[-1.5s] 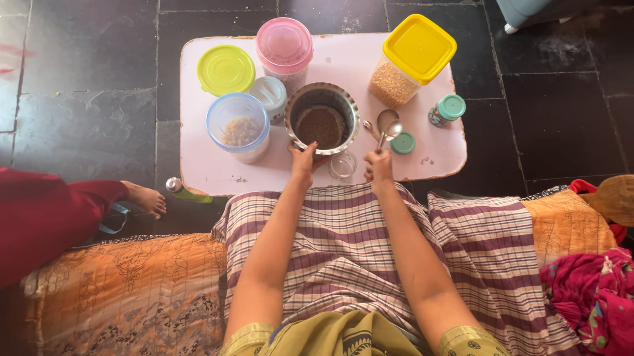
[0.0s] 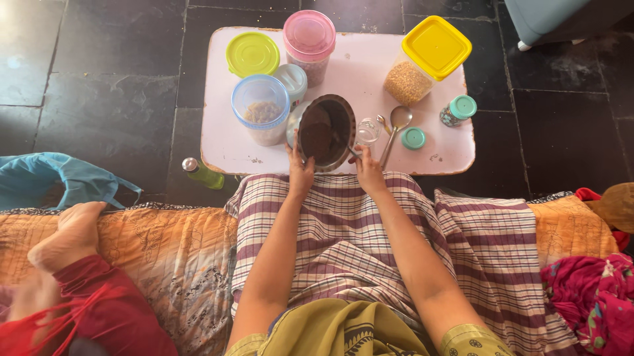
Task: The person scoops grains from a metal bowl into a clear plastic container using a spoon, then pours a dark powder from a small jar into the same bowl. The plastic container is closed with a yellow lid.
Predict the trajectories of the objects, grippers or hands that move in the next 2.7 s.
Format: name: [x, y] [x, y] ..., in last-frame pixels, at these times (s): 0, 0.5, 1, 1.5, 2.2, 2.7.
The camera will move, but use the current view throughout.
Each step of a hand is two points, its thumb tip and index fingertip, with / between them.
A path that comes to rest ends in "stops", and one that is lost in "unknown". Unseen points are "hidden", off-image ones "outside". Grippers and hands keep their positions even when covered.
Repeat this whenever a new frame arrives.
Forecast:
small steel spoon: [351, 151] [350, 150] [352, 140] [356, 143] [359, 133] [387, 134]
right hand: [358, 157]/[357, 148] [354, 154]/[351, 151] [358, 145]/[356, 138] [357, 146]/[353, 145] [389, 138]/[380, 136] [409, 141]/[402, 136]

